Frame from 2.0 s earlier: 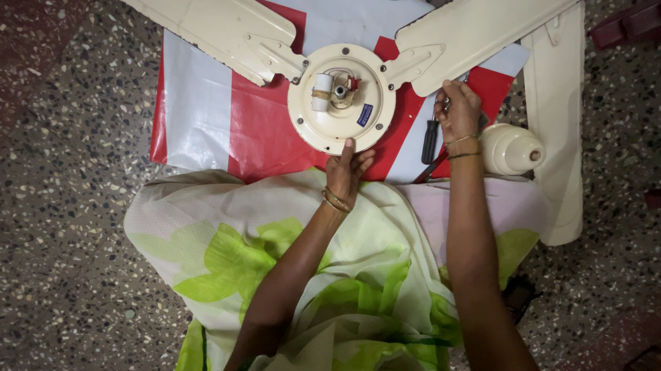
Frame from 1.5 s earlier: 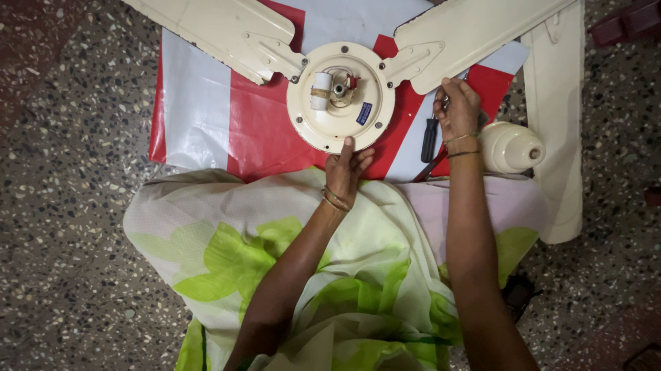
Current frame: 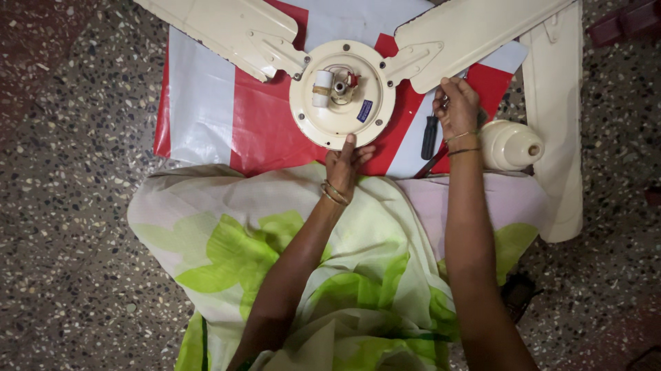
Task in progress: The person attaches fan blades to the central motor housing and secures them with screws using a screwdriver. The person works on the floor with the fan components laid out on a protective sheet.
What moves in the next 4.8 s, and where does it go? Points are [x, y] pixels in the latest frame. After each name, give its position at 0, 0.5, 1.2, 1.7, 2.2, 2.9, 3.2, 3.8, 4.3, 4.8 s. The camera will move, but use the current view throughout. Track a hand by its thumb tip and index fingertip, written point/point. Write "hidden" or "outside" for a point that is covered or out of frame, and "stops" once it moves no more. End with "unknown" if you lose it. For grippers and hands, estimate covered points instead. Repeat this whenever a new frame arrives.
small metal screw: hidden hidden hidden [443, 127] [431, 114] [418, 102] [396, 83] [387, 81] stops
right hand: [444, 80]/[444, 83] [444, 78]/[444, 82] [450, 84]/[448, 84] [445, 116]/[445, 107] [432, 123]/[431, 114] [417, 110]/[421, 98] [395, 86]/[402, 77] [388, 82]/[394, 76] [386, 81]/[395, 80] [386, 87]/[388, 84]

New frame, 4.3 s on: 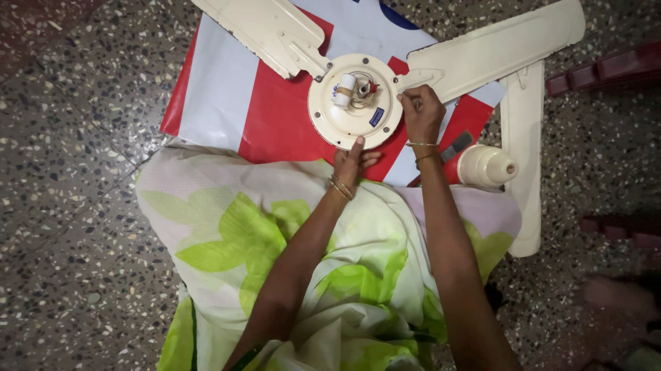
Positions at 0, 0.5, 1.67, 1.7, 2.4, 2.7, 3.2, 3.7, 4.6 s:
right hand: [400, 95]/[408, 95] [402, 98]/[405, 96] [394, 96]/[405, 88] [394, 97]/[405, 87] [398, 98]/[404, 91] [402, 94]/[403, 87] [394, 91]/[402, 91] [419, 102]/[423, 96] [402, 89]/[400, 83]

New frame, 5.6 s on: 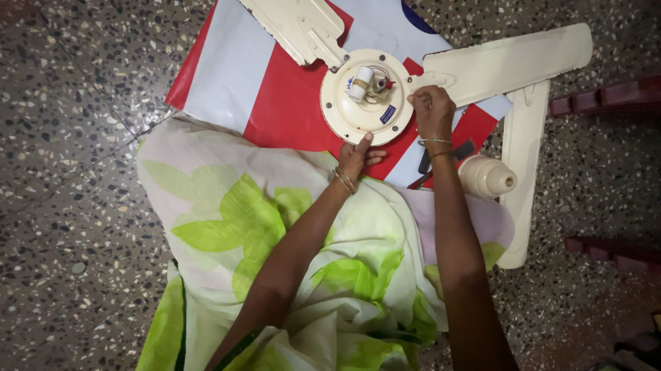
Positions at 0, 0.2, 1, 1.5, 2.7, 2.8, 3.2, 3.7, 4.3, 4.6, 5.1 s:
left hand: [370, 133]/[374, 135] [370, 134]/[375, 135] [369, 132]/[374, 135] [368, 130]/[373, 132] [369, 131]/[374, 133] [369, 131]/[374, 133] [371, 130]/[376, 133] [395, 168]/[387, 173] [402, 137]/[409, 114] [407, 129]/[410, 112] [409, 127]/[410, 112]
right hand: [411, 97]/[418, 95] [409, 96]/[418, 98] [436, 98]/[440, 95] [421, 82]/[418, 75] [409, 78]/[407, 73] [410, 77]/[410, 72] [421, 74]/[415, 68] stops

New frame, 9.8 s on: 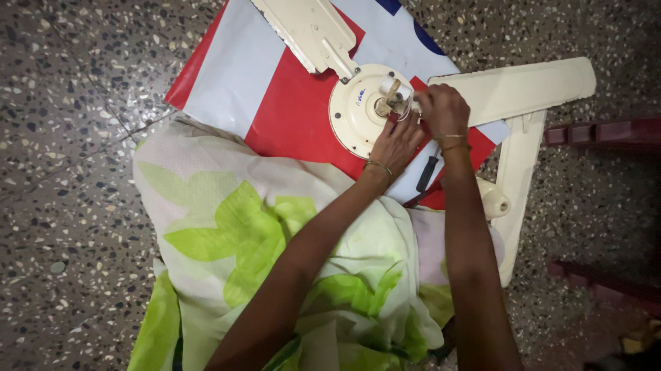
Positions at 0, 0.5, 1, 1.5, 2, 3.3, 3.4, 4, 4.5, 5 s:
left hand: [410, 146]/[415, 129] [411, 146]/[419, 125] [409, 146]/[418, 123] [408, 144]/[412, 124] [408, 145]/[414, 124] [399, 148]/[414, 124] [396, 148]/[413, 125] [350, 139]/[332, 144] [361, 135]/[351, 127] [358, 135]/[347, 126]
right hand: [419, 93]/[426, 95] [428, 114]/[426, 108] [426, 115]/[426, 109] [421, 114]/[424, 108] [420, 113]/[421, 108] [425, 113]/[427, 109] [425, 113]/[426, 109] [426, 115]/[427, 109] [426, 113]/[424, 108] [428, 109]/[428, 105]

